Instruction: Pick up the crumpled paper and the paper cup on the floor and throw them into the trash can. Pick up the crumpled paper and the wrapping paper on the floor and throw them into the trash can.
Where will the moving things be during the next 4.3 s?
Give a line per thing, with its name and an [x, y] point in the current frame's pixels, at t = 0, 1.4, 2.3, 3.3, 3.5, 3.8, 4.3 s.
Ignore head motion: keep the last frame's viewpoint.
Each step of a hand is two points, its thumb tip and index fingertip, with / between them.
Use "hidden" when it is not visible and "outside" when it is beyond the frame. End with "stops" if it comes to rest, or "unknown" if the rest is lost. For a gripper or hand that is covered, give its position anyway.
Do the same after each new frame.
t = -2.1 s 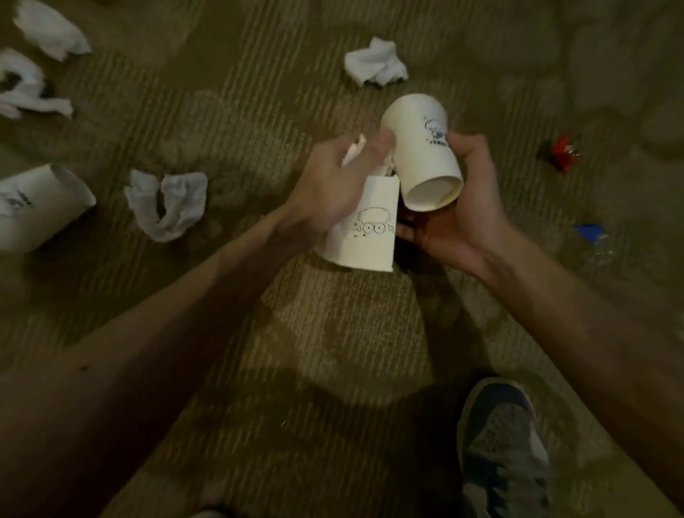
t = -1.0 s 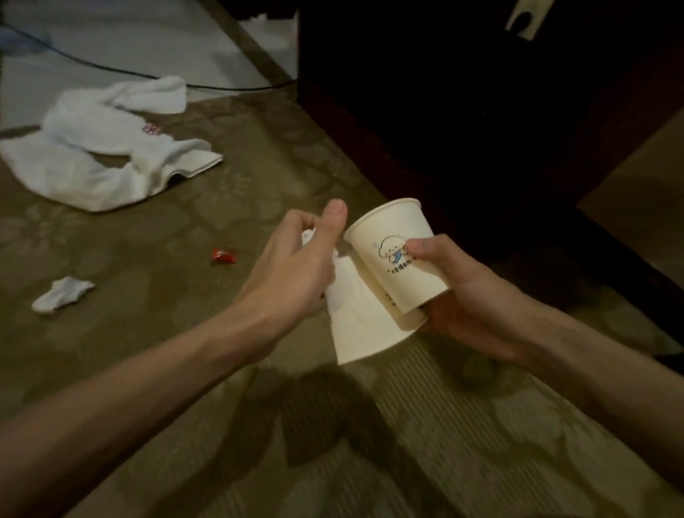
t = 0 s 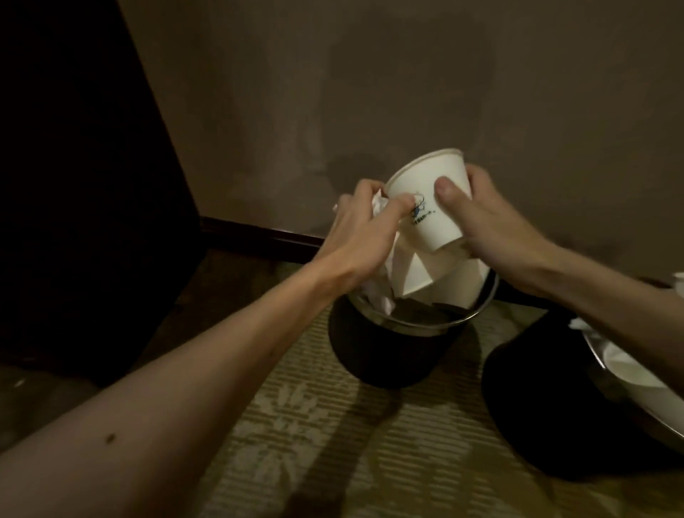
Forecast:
paper cup with blue cartoon: [432, 199] [451, 288] hidden hidden hidden hidden hidden
flattened paper cup with glasses face: [419, 269] [415, 323] hidden hidden hidden hidden hidden
crumpled white tissue: [379, 203] [347, 289] hidden hidden hidden hidden hidden
left hand: [410, 189]/[395, 195] [275, 310]/[203, 327] unknown
right hand: [438, 174]/[439, 165] [289, 383]/[311, 376] outside outside outside unknown

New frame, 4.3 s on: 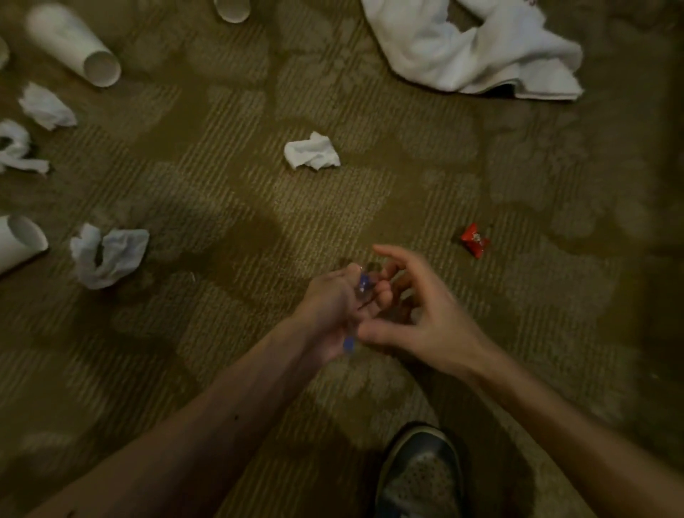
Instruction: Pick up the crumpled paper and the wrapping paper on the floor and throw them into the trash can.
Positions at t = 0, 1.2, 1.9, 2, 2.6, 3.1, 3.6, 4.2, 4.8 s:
blue and clear wrapper: [364, 284] [255, 258] hidden hidden hidden hidden hidden hidden hidden
red candy wrapper: [474, 239] [304, 151] [239, 213] [228, 218] [228, 248] hidden hidden [184, 253] hidden
small crumpled white tissue: [311, 152] [294, 154] [231, 225] [220, 230] [224, 265] [200, 271] [141, 286] [192, 256] hidden
U-shaped crumpled tissue: [108, 254] [108, 254] [112, 244] [130, 243] [123, 252] [116, 260] [91, 247] [51, 225] hidden
paper cup with cartoon logo: [18, 241] [18, 241] [18, 241] [18, 241] [18, 241] [18, 241] [22, 236] [97, 254] hidden
left hand: [363, 268]/[382, 272] [274, 234]/[283, 266] [107, 238]/[104, 276] [106, 231]/[91, 251] [141, 257]/[147, 284] [106, 259]/[108, 264] [30, 280]/outside [71, 243]/[91, 232] unknown
right hand: [355, 331]/[369, 247] [295, 154]/[298, 139] [219, 208]/[237, 227] [204, 210]/[223, 232] [204, 243]/[218, 264] [171, 244]/[172, 271] [116, 254]/[117, 289] [162, 218]/[157, 242] unknown

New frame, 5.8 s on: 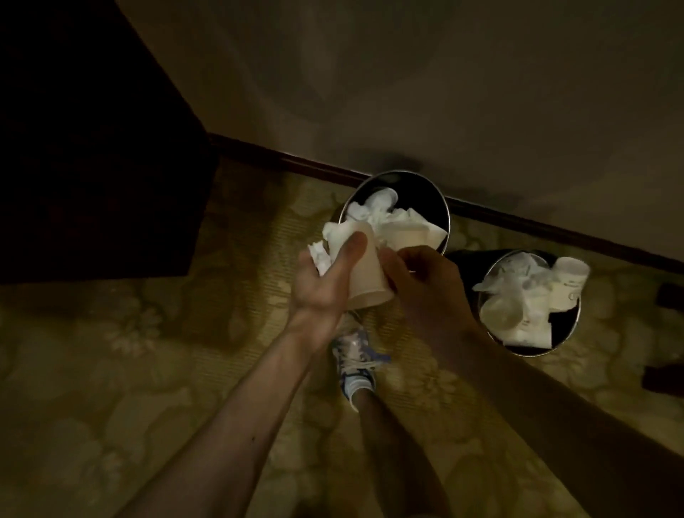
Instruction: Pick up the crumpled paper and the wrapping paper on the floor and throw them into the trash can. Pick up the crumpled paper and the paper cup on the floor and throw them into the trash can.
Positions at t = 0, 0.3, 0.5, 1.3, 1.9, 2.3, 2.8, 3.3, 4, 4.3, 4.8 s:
red candy wrapper: [342, 298] [400, 199] [403, 194] hidden hidden hidden hidden hidden hidden hidden hidden
U-shaped crumpled tissue: [320, 256] [352, 190] [377, 195] [382, 183] hidden hidden hidden hidden hidden hidden hidden
paper cup with cartoon logo: [361, 265] [378, 195] [393, 207] [398, 204] [398, 204] hidden hidden hidden hidden hidden hidden
left hand: [362, 238]/[349, 242] [382, 176]/[367, 187] [392, 191]/[381, 202] [391, 201]/[393, 209] unknown
right hand: [381, 244]/[381, 264] [395, 198]/[392, 195] [401, 190]/[411, 191] [429, 216]/[422, 208] unknown

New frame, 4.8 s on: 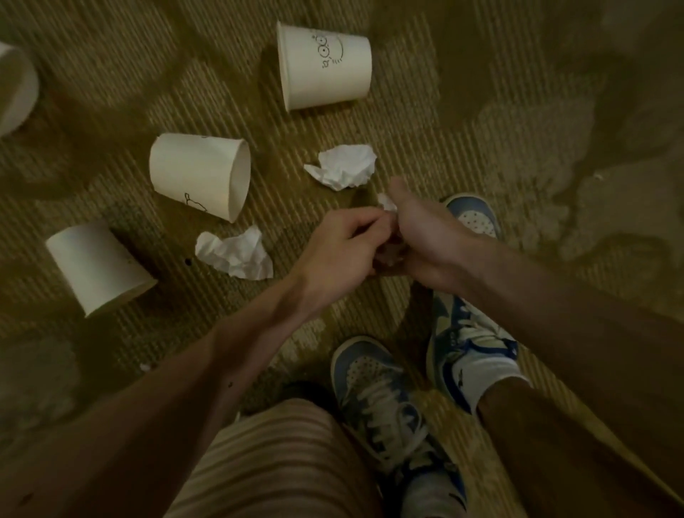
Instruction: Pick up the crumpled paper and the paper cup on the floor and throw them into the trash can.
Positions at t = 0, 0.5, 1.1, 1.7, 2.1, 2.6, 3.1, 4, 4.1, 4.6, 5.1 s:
twisted white tissue: [387, 205] [394, 222] [348, 269] [357, 261] hidden hidden hidden hidden hidden hidden hidden
crumpled white tissue ball: [344, 167] [357, 168] [328, 245] [352, 249] hidden hidden hidden hidden hidden hidden hidden
crumpled white tissue: [235, 253] [235, 253] [235, 253] [274, 258] [356, 250] [382, 231] [408, 213] hidden hidden hidden hidden
paper cup with glasses face: [324, 66] [324, 66] [324, 66] [324, 66] [324, 66] [326, 65] [345, 186] hidden hidden hidden hidden
left hand: [388, 216]/[410, 229] [338, 170]/[344, 171] [338, 254]/[319, 246] [270, 249]/[267, 247] [351, 228]/[344, 232] [310, 67]/[272, 45] [322, 131]/[324, 170] unknown
right hand: [390, 182]/[355, 218] [395, 194]/[378, 200] [310, 202]/[291, 237] [333, 209]/[330, 236] [351, 193]/[313, 226] [366, 167]/[372, 181] [395, 171]/[386, 191] unknown

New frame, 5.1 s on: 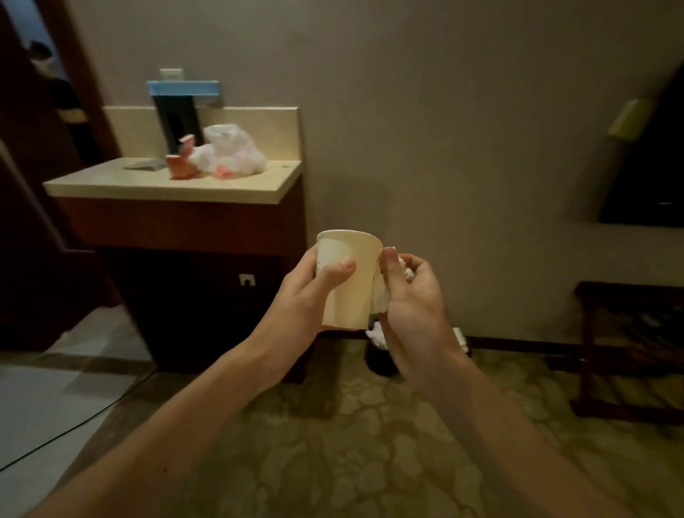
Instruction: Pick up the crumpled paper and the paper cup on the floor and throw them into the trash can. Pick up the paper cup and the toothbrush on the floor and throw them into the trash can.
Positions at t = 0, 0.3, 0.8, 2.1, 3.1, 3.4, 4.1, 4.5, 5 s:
crumpled white tissue: [385, 286] hidden hidden [398, 304] [389, 317] [394, 290] hidden hidden hidden
paper cup with glasses face: [348, 279] [468, 274] [479, 302] [392, 302] [386, 318] [390, 293] hidden hidden hidden
left hand: [352, 261]/[363, 246] [480, 257]/[469, 250] [481, 290]/[472, 299] [390, 301]/[387, 305] [380, 315]/[374, 319] [380, 286]/[380, 288] [429, 226]/[433, 230] [451, 390]/[484, 405] outside
right hand: [387, 244]/[384, 252] [505, 252]/[489, 262] [493, 297]/[485, 306] [399, 304]/[398, 307] [391, 314]/[392, 316] [397, 296]/[400, 292] [431, 250]/[430, 247] [418, 383]/[408, 377] outside

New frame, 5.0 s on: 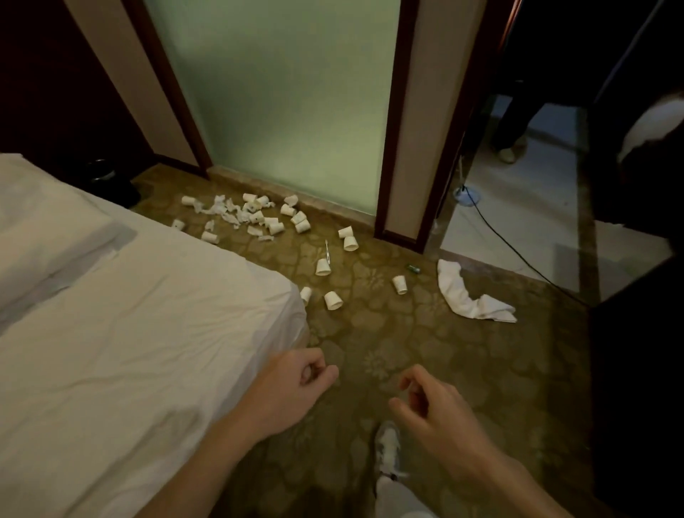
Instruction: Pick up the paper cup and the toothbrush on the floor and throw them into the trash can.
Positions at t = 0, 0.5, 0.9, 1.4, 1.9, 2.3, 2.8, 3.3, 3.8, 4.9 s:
paper cup with line doodle: [333, 300] [333, 300] [333, 300] [333, 300] [334, 301] [344, 289] [355, 283] [365, 280] [360, 274] [361, 276]
paper cup with smiley face: [400, 284] [400, 284] [400, 284] [400, 284] [400, 284] [400, 284] [400, 284] [397, 285] [369, 274] [366, 274]
left hand: [336, 369]/[319, 389] [324, 234]/[321, 243] [320, 229]/[319, 234] [332, 280]/[330, 282] [333, 295]/[324, 298] [340, 281]/[340, 284] [357, 274]/[357, 279] [368, 271]/[369, 280] [359, 267]/[366, 270] [362, 270]/[366, 274]
right hand: [388, 402]/[397, 396] [349, 252]/[348, 245] [340, 235]/[341, 234] [343, 277]/[343, 279] [339, 293]/[338, 295] [345, 285]/[345, 285] [356, 280]/[356, 280] [390, 282]/[400, 280] [372, 271]/[366, 274] [401, 270]/[403, 267]

